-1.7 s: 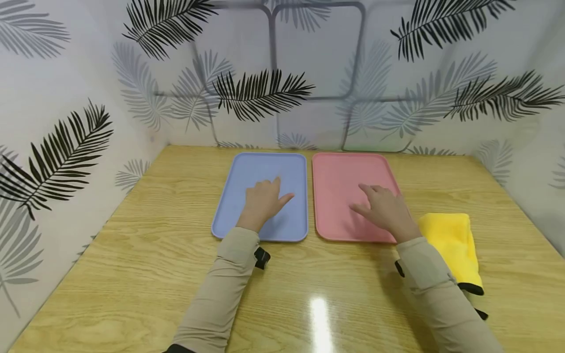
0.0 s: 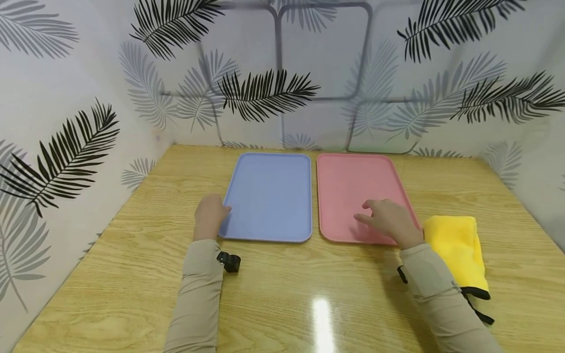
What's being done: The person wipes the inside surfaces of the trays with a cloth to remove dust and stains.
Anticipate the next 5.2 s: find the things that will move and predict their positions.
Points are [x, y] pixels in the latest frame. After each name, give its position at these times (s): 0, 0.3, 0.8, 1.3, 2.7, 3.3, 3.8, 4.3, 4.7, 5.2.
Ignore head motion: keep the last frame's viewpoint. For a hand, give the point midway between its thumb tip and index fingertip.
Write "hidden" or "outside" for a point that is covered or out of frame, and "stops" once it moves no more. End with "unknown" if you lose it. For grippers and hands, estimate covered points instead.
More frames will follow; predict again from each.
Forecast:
blue plastic tray: [269, 194] [269, 194] [269, 194] [270, 194] [266, 189] [277, 186] [295, 182] [312, 188] [322, 190] [327, 193]
left hand: [232, 207] [230, 209] [228, 211] [230, 207] [232, 195] [244, 200] [257, 203] [270, 208] [277, 212] [281, 213]
right hand: [355, 210] [354, 211] [354, 212] [355, 212] [357, 213] [361, 214] [367, 214] [376, 215] [393, 218] [425, 235]

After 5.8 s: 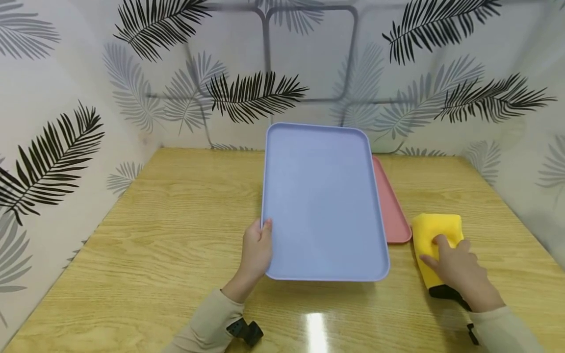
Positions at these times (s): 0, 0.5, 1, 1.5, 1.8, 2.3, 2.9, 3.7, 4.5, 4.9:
blue plastic tray: [322, 198] [323, 200] [324, 199] [323, 198] [323, 199] [329, 202] [335, 209] [337, 210] [335, 208] [327, 204]
yellow cloth with black trim: [439, 248] [437, 247] [437, 242] [446, 196] [423, 162] [352, 136] [313, 138] [305, 145] [324, 141] [342, 143]
left hand: [276, 218] [277, 219] [278, 219] [277, 220] [276, 220] [280, 222] [285, 226] [287, 227] [285, 228] [280, 227]
right hand: [416, 242] [411, 251] [421, 249] [438, 203] [419, 170] [354, 150] [315, 151] [307, 163] [328, 158] [345, 158]

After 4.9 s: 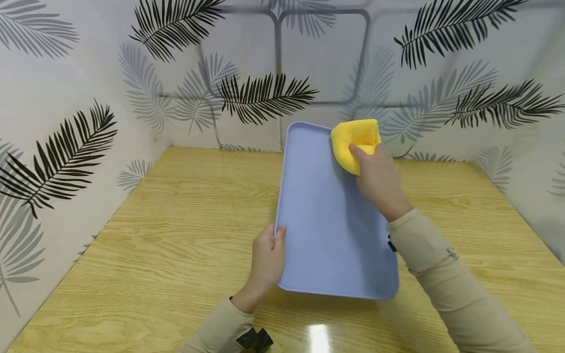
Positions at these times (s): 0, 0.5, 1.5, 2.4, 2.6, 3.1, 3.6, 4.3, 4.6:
yellow cloth with black trim: [355, 144] [370, 145] [321, 149] [324, 152] [344, 149] [370, 157] [350, 159] [305, 165] [309, 163]
right hand: [354, 160] [368, 161] [321, 168] [326, 171] [343, 167] [364, 175] [340, 175] [302, 183] [310, 182]

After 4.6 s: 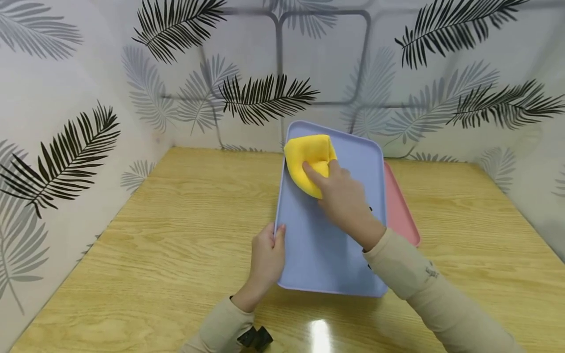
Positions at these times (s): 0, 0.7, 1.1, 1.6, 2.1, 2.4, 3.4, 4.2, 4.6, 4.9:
blue plastic tray: [334, 205] [330, 203] [326, 200] [327, 200] [332, 203] [333, 201] [322, 193] stops
yellow cloth with black trim: [310, 163] [348, 165] [368, 170] [354, 170] [315, 173] [307, 174] [354, 172] [337, 174] [299, 179] [299, 178]
left hand: [287, 227] [285, 224] [284, 222] [285, 223] [288, 228] [288, 227] [278, 219] [274, 220] stops
right hand: [311, 183] [345, 180] [357, 183] [343, 185] [313, 190] [307, 192] [348, 186] [328, 190] [301, 195] [305, 197]

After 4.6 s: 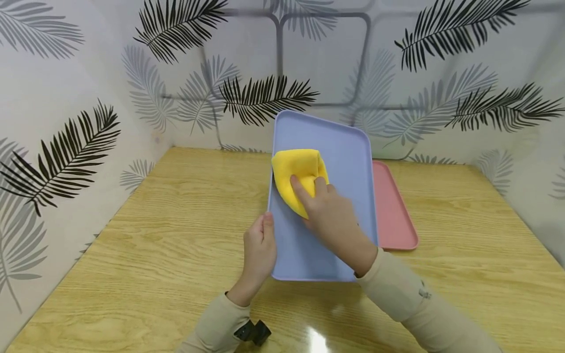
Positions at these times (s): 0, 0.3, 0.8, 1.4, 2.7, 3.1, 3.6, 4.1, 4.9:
blue plastic tray: [323, 193] [322, 193] [315, 190] [315, 188] [326, 192] [324, 191] [315, 187] [314, 186] [321, 189]
yellow cloth with black trim: [298, 179] [299, 178] [343, 178] [351, 185] [301, 195] [304, 196] [345, 190] [350, 192] [295, 201]
right hand: [300, 195] [304, 197] [339, 191] [339, 199] [302, 211] [309, 214] [341, 204] [337, 207] [296, 216]

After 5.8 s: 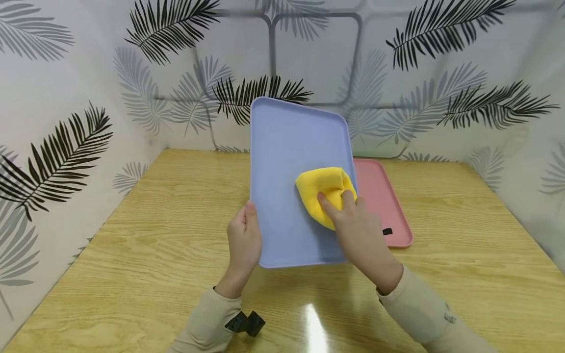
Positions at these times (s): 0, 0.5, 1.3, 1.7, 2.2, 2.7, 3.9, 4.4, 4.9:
blue plastic tray: [303, 181] [300, 179] [307, 182] [305, 178] [287, 173] [286, 170] [296, 173] [295, 170] [284, 167]
yellow cloth with black trim: [325, 194] [345, 195] [282, 207] [284, 207] [314, 202] [336, 200] [273, 219] [274, 227] [304, 215]
left hand: [257, 211] [255, 210] [263, 206] [259, 207] [243, 205] [242, 204] [250, 201] [244, 204] [243, 197]
right hand: [329, 205] [335, 210] [290, 216] [294, 217] [319, 213] [329, 208] [279, 227] [284, 235] [313, 224]

